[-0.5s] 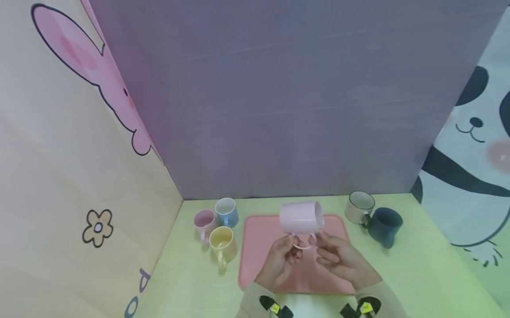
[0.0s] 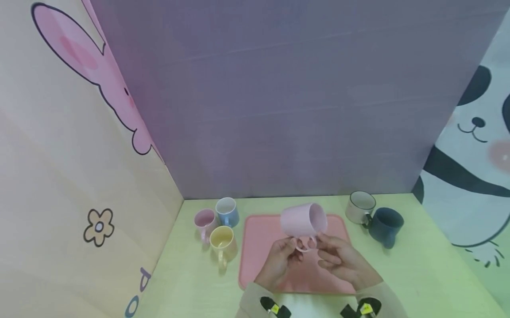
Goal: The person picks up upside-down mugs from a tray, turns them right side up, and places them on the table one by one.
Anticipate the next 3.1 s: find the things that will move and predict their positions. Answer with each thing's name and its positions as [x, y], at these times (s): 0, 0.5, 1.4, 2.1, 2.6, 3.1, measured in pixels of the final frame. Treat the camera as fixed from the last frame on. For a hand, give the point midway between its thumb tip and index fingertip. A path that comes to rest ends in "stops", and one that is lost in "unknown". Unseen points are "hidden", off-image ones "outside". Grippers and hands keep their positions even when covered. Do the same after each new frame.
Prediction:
large pink mug: [304, 221] [304, 224] [310, 228] [343, 230] [366, 231] [371, 237]
left hand: [303, 243] [306, 245] [302, 249] [278, 244] [273, 247] [272, 249]
right hand: [317, 236] [316, 238] [321, 242] [348, 243] [370, 241] [374, 245]

